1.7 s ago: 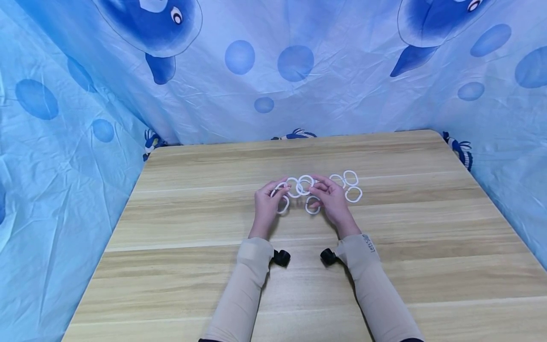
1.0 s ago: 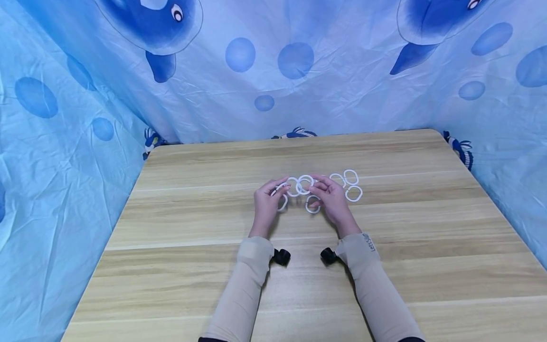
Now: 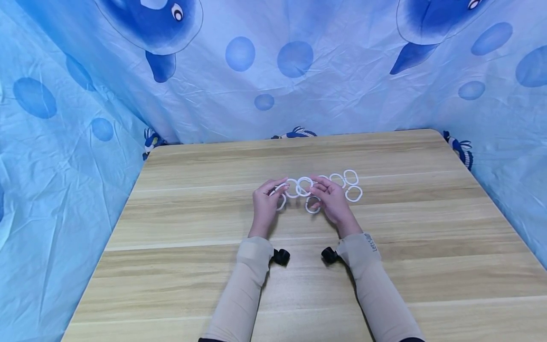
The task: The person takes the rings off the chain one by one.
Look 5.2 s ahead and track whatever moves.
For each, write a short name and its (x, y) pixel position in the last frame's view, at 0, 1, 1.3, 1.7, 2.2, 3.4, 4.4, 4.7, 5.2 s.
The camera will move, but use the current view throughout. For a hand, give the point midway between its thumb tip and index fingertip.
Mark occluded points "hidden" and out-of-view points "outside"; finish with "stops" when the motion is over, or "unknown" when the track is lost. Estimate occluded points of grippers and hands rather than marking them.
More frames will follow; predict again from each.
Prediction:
white plastic ring: (304, 186) (305, 187) (307, 187) (308, 186) (309, 186) (332, 187) (327, 197) (324, 199) (323, 198)
right hand: (305, 183) (306, 185) (308, 184) (309, 184) (309, 183) (333, 185) (327, 194) stops

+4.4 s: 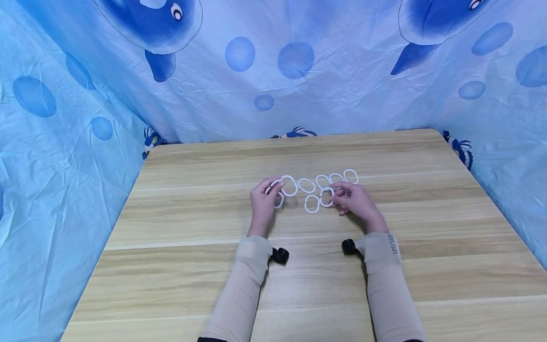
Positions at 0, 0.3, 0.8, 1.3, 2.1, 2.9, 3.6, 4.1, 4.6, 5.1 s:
white plastic ring: (288, 185) (288, 185) (289, 185) (289, 186) (289, 186) (291, 187) (297, 188) (305, 186) (307, 187) (311, 186)
white plastic ring: (275, 187) (275, 187) (275, 187) (276, 188) (276, 187) (276, 188) (283, 190) (290, 194) (292, 195) (294, 192)
white plastic ring: (277, 199) (277, 199) (277, 200) (277, 200) (278, 200) (279, 201) (285, 203) (287, 205) (289, 204) (288, 199)
left hand: (279, 180) (279, 181) (279, 180) (279, 181) (279, 181) (281, 181) (289, 184) (294, 191) (297, 197) (297, 198)
right hand: (326, 194) (323, 195) (323, 196) (322, 198) (319, 195) (301, 199) (298, 199) (308, 188) (310, 185) (313, 183)

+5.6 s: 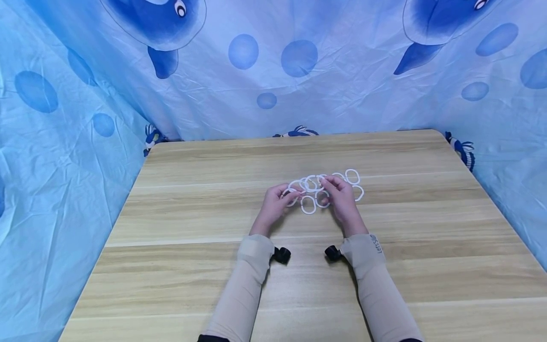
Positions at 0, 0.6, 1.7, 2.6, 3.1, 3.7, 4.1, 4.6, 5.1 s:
white plastic ring: (315, 183) (316, 185) (314, 189) (312, 191) (314, 191) (324, 190) (330, 190) (336, 192) (339, 195)
right hand: (318, 181) (318, 181) (313, 183) (309, 185) (312, 185) (322, 183) (328, 183) (334, 185) (337, 187)

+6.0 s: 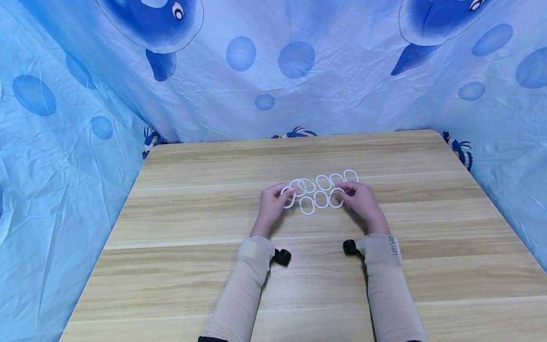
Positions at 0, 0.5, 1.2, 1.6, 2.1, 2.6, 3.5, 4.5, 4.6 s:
white plastic ring: (296, 187) (296, 187) (297, 187) (298, 187) (300, 190) (301, 189) (305, 189) (311, 188) (311, 188)
left hand: (291, 190) (291, 190) (291, 190) (292, 191) (294, 192) (294, 191) (302, 200) (296, 194) (295, 194)
right hand: (332, 191) (333, 191) (324, 189) (315, 191) (305, 195) (301, 198) (307, 192) (313, 186) (314, 185)

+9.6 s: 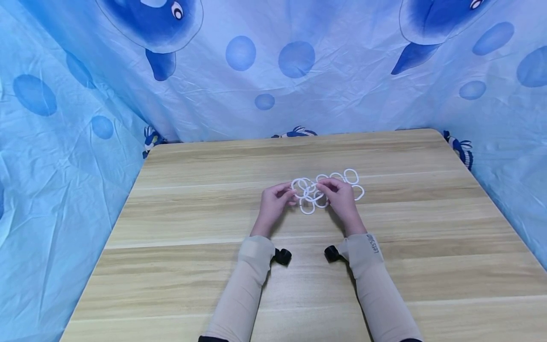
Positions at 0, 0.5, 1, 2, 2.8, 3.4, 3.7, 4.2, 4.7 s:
white plastic ring: (315, 192) (316, 191) (317, 191) (317, 191) (315, 191) (311, 192) (310, 192) (306, 192) (298, 191)

